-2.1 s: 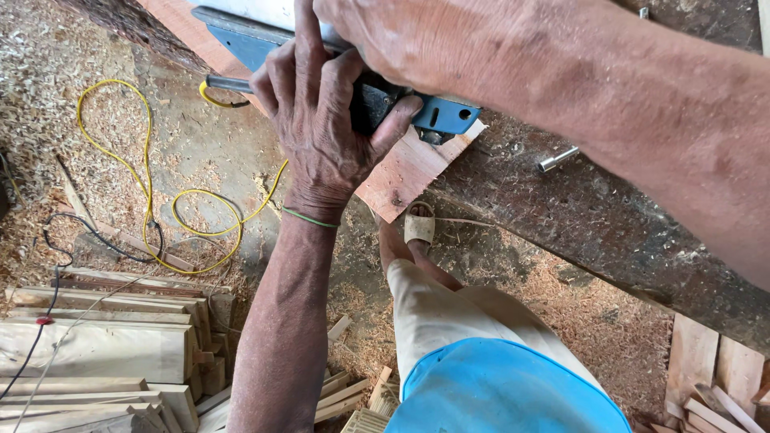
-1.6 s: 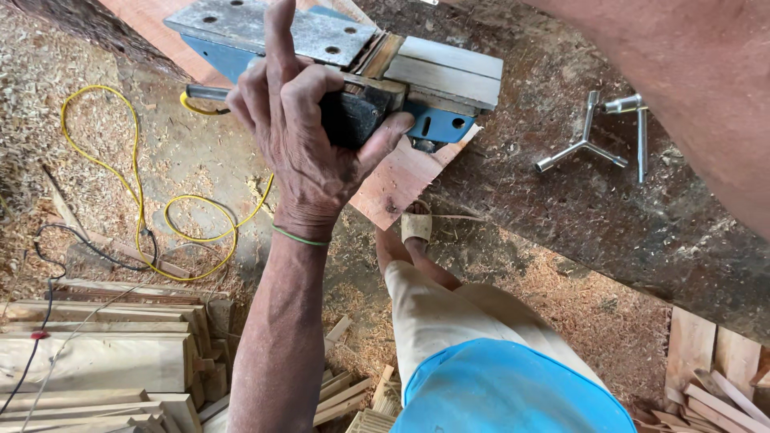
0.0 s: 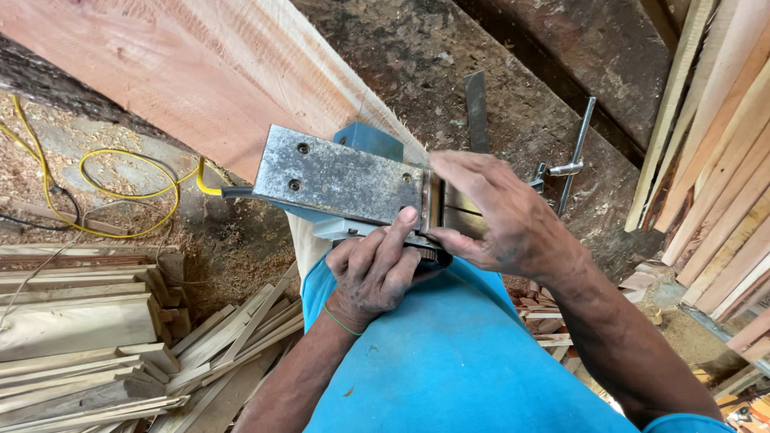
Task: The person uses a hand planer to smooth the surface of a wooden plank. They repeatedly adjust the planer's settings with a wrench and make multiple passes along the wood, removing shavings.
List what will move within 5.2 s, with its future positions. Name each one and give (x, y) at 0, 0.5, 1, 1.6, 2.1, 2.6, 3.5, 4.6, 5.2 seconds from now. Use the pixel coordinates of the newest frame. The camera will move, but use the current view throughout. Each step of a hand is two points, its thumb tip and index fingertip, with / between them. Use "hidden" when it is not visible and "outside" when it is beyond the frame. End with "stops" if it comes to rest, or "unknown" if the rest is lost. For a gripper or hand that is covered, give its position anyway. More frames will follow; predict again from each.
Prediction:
blue electric hand planer: (371, 192) (370, 194) (369, 186) (368, 189) (367, 183) (368, 186) (374, 195) (381, 211) (382, 198)
left hand: (443, 254)/(410, 252) (440, 256)/(407, 251) (427, 287)/(410, 190) (427, 284)/(419, 187) (426, 282)/(419, 184) (425, 279)/(420, 189) (439, 284)/(401, 241) (397, 249)/(341, 232) (409, 248)/(326, 226)
right hand: (433, 236)/(437, 168) (436, 234)/(430, 143) (438, 230)/(436, 140) (439, 220)/(438, 143) (434, 231)/(432, 151) (432, 228)/(421, 153) (440, 222)/(444, 157) (433, 205)/(433, 180) (423, 243)/(449, 174)

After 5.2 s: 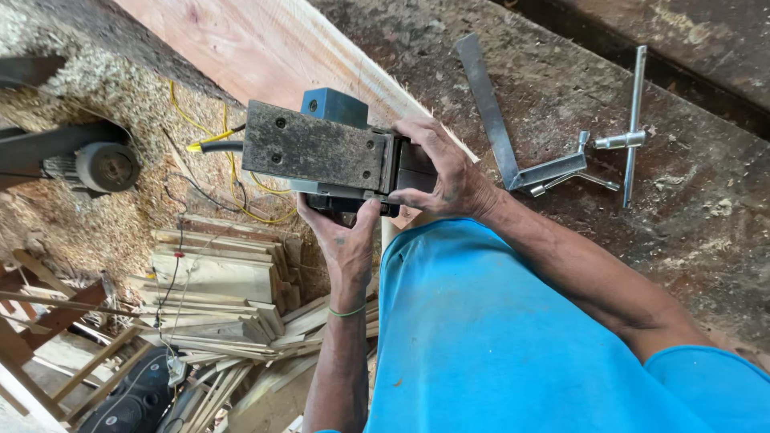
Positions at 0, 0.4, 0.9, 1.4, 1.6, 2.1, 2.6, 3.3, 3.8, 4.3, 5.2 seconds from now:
blue electric hand planer: (339, 154) (337, 152) (335, 144) (335, 144) (335, 148) (335, 147) (328, 149) (323, 149) (333, 161) (331, 158) (332, 195)
metal try square: (499, 142) (499, 142) (499, 142) (499, 142) (499, 142) (499, 142) (499, 142) (499, 142) (499, 142) (499, 142) (485, 166)
left hand: (372, 204)/(304, 183) (377, 204)/(304, 185) (378, 199)/(304, 182) (384, 196)/(304, 178) (383, 173)/(279, 187) (385, 171)/(275, 191) (390, 171)/(275, 186) (390, 177)/(273, 194) (393, 217)/(384, 208) (378, 211)/(366, 209) (362, 214)/(322, 205)
right hand: (394, 204)/(401, 128) (393, 197)/(397, 125) (390, 192)/(396, 124) (389, 190)/(396, 122) (391, 194)/(398, 122) (393, 140)/(393, 113) (393, 149)/(386, 134) (387, 143)/(391, 136) (393, 192)/(388, 183) (388, 183)/(392, 176) (492, 179)/(501, 169)

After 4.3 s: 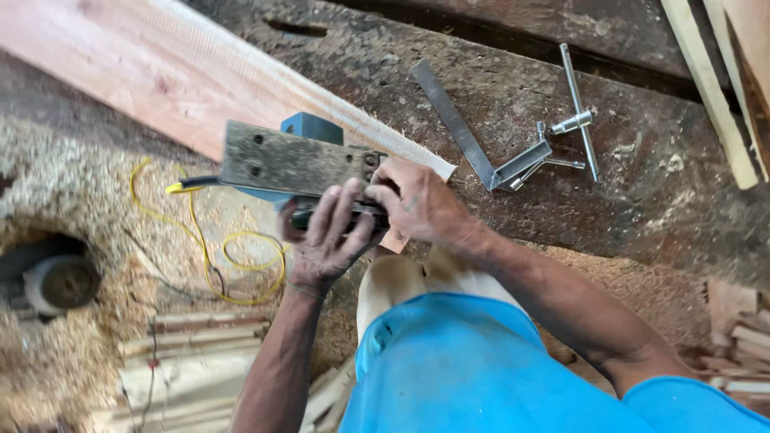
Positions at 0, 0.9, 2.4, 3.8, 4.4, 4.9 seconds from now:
blue electric hand planer: (322, 171) (329, 203) (333, 199) (327, 191) (305, 154) (302, 167)
metal try square: (472, 150) (476, 169) (480, 178) stops
left hand: (378, 216)/(365, 211) (362, 219)/(321, 216) (366, 214)/(317, 214) (373, 222)/(350, 185) (358, 216)/(338, 160) (365, 232)/(355, 185)
right hand: (381, 183)/(383, 177) (486, 182)/(491, 170) (344, 189)/(363, 154) (378, 131)/(370, 126) (355, 135)/(347, 130) (354, 146)/(353, 132)

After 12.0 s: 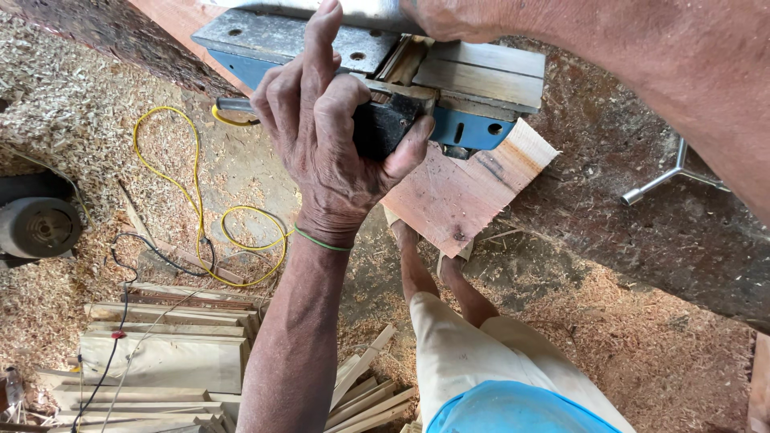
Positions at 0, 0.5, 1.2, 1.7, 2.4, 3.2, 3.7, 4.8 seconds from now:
blue electric hand planer: (375, 82) (381, 81) (392, 76) (388, 74) outside (374, 38) (381, 34) (388, 36)
metal try square: (349, 12) (354, 27) (362, 29) (484, 66) (597, 101) (603, 125) outside outside
left hand: (433, 108)/(362, 88) (447, 109)/(366, 78) (449, 108)/(366, 71) (445, 113)/(369, 74) (401, 39)/outside (424, 121)/(367, 54) (436, 142)/(394, 85) (428, 138)/(430, 118)
right hand: (386, 30)/(381, 10) (382, 34)/(376, 16) (397, 35)/(390, 24) unknown

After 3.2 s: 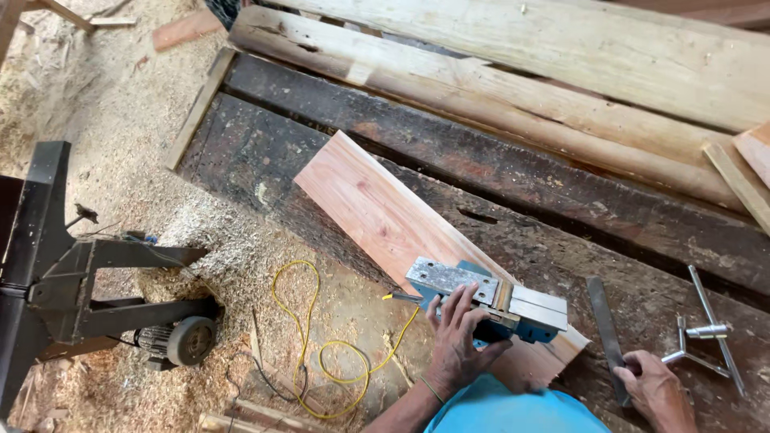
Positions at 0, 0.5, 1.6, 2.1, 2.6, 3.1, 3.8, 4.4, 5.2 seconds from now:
metal try square: (611, 351) (607, 299) stops
left hand: (507, 344)/(485, 312) (511, 354)/(495, 326) (508, 355)/(511, 347) (507, 356)/(509, 348) (509, 357)/(512, 346) (508, 359)/(511, 348) (511, 357)/(511, 341) (510, 358)/(511, 343) (510, 371)/(524, 319)
right hand: (613, 365)/(624, 356) (579, 326)/(587, 303) (525, 338)/(537, 286) (525, 335)/(532, 286) (526, 333)/(531, 291) (527, 335)/(532, 297) (527, 339)/(528, 286) (527, 333)/(529, 284) (528, 310)/(527, 299)

